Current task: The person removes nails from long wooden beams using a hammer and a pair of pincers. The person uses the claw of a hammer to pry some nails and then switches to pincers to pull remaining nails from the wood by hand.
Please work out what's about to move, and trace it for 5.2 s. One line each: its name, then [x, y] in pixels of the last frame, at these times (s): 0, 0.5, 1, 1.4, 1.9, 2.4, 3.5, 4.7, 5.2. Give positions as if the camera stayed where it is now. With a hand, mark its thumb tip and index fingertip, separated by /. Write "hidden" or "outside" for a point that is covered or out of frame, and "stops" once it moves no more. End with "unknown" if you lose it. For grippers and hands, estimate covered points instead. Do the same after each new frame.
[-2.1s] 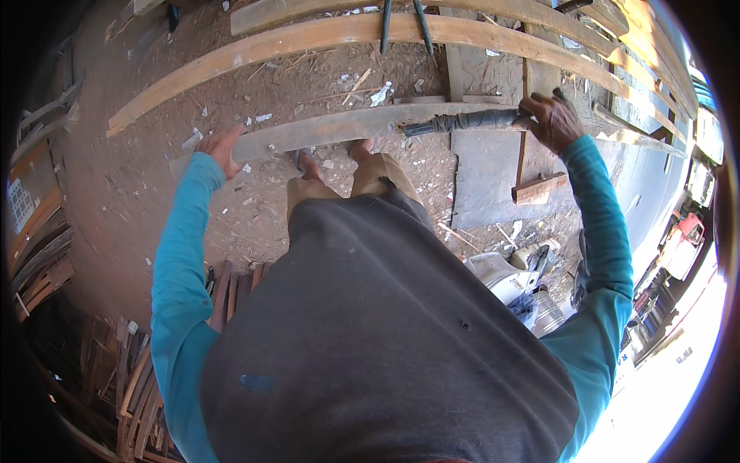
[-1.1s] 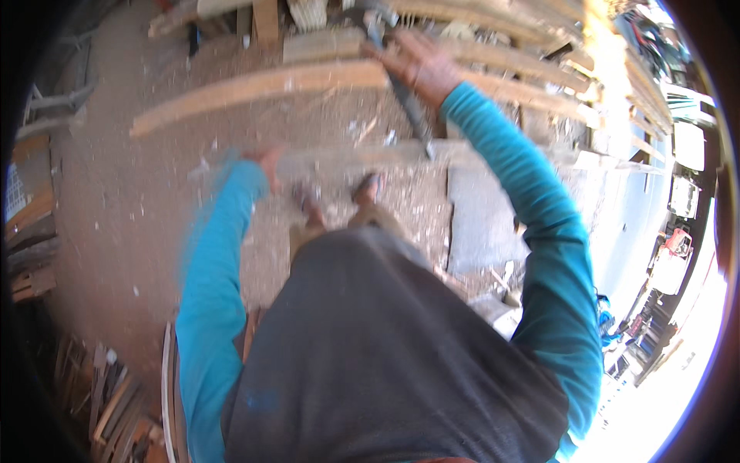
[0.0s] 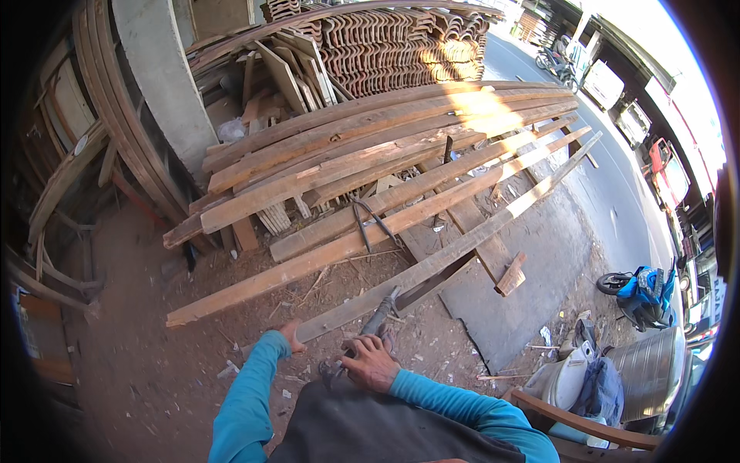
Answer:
claw hammer with wrapped handle: [370, 332] [381, 348] [407, 347] [430, 331] [446, 284] [376, 224] [366, 338] [450, 301] [395, 232]
long grey-brown wooden beam: [453, 251] [455, 250] [456, 250] [458, 247] [454, 254] [437, 259] [428, 264] [450, 250] [428, 268]
right hand: [348, 374]/[338, 360] [367, 389]/[373, 371] [403, 376]/[410, 367] [444, 356]/[449, 351] [463, 277]/[472, 267] [359, 208]/[370, 199] [380, 351]/[387, 341] [457, 308]/[465, 300] [396, 234]/[385, 210]

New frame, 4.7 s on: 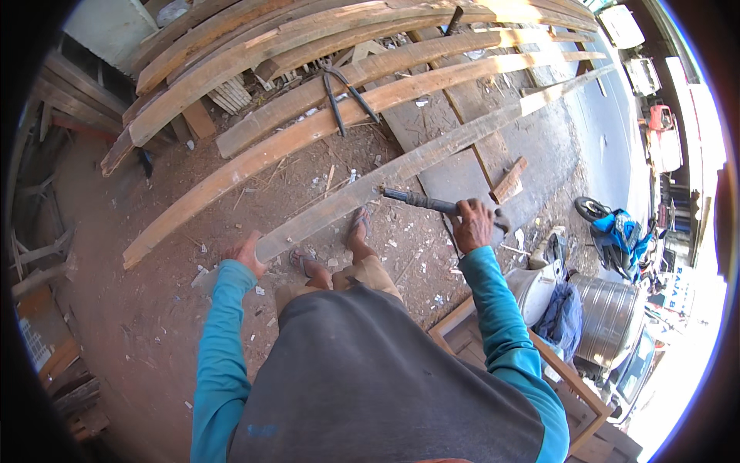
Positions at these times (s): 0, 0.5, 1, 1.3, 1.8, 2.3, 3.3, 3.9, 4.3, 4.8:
claw hammer with wrapped handle: [443, 206] [385, 112] [312, 236] [370, 263] [375, 259] [397, 250] [425, 124] [481, 99] [422, 60] [444, 68]
long grey-brown wooden beam: [449, 144] [419, 160] [420, 155] [424, 155] [430, 151] [455, 142] [470, 129] [434, 156] [421, 162] [383, 184]
left hand: [267, 265]/[257, 239] [268, 267]/[256, 236] [269, 263]/[259, 232] [268, 264]/[260, 233] [264, 261]/[255, 229] [266, 260]/[257, 235] [263, 257]/[253, 232] [262, 276]/[248, 247] [255, 279]/[240, 252] [255, 276]/[237, 244]
right hand: [450, 215]/[460, 207] [385, 116]/[373, 85] [314, 261]/[316, 252] [378, 298]/[381, 289] [369, 293]/[385, 270] [394, 277]/[404, 268] [425, 107]/[423, 105] [493, 113]/[495, 106] [433, 77]/[429, 62] [321, 110]/[329, 78]

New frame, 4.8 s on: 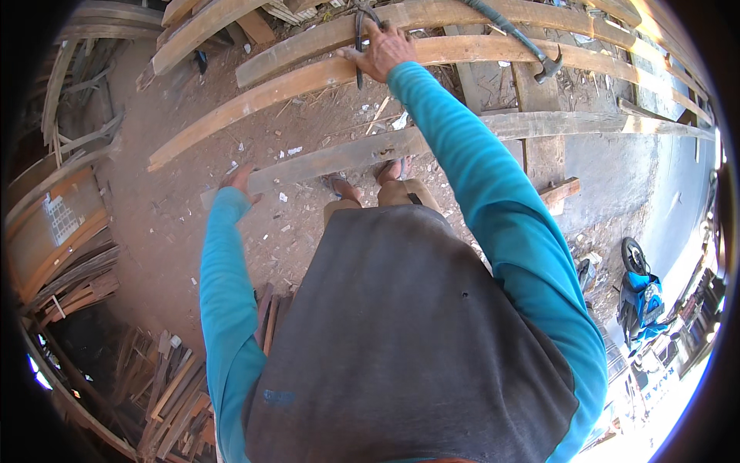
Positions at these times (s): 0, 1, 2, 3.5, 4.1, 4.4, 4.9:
black metal pincers: [368, 35] [420, 194] [405, 218] [386, 224] [372, 212] [360, 207] [385, 219]
long grey-brown wooden beam: [416, 140] [462, 130] [437, 146] [444, 147] [428, 151] [433, 147] [443, 144]
left hand: [258, 197]/[250, 164] [265, 188]/[261, 160] [265, 203]/[257, 177] [266, 218]/[251, 192] [262, 215]/[258, 196] [260, 208]/[254, 187] [259, 210]/[261, 194]
right hand: [348, 51]/[366, 15] [428, 225]/[420, 209] [407, 239]/[401, 234] [384, 236]/[373, 237] [350, 235]/[351, 236] [336, 217]/[336, 217] [379, 244]/[378, 223]

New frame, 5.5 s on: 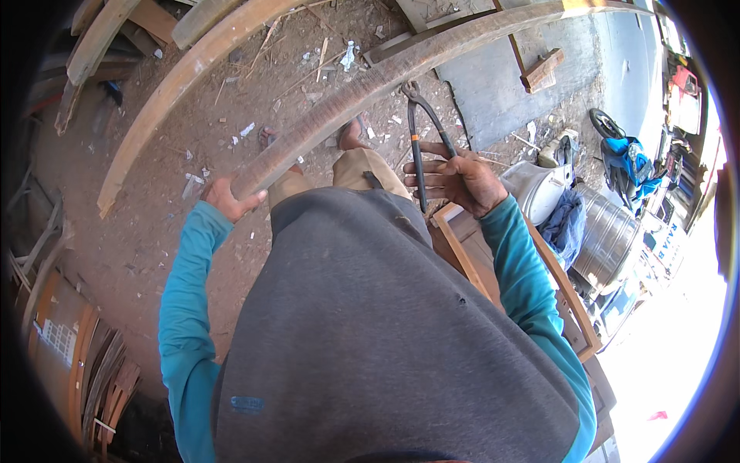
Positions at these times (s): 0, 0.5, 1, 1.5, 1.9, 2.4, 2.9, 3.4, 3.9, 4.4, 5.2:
black metal pincers: [425, 133] [437, 132] [409, 132] [391, 126] [401, 134] [403, 123] [398, 94] [407, 84] [411, 90] [398, 92] [448, 123]
long grey-brown wooden beam: [437, 50] [434, 52] [425, 52] [416, 57] [428, 49] [427, 45] [474, 34] [476, 31] [488, 30] [485, 29] [456, 42]
left hand: [261, 198]/[246, 174] [262, 204]/[245, 181] [259, 195]/[248, 177] [256, 194]/[244, 174] [254, 193]/[241, 171] [251, 192]/[238, 175] [263, 189]/[247, 176] [261, 188]/[246, 162] [261, 192]/[242, 160] [257, 208]/[231, 173] [256, 202]/[236, 181]
right hand: [447, 169]/[418, 147] [450, 160]/[422, 156] [400, 149]/[394, 165] [370, 147]/[362, 156] [395, 156]/[379, 153] [430, 182]/[409, 156] [390, 132]/[390, 122] [390, 119]/[385, 108] [396, 131]/[391, 118] [385, 127]/[380, 117] [441, 147]/[431, 131]

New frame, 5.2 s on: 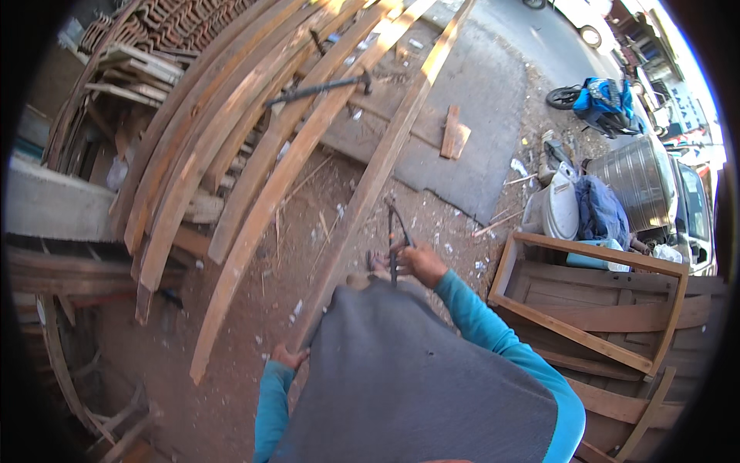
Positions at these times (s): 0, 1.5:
black metal pincers: [398, 235] [378, 262]
right hand: [403, 254]/[392, 248] [378, 281]/[374, 280]

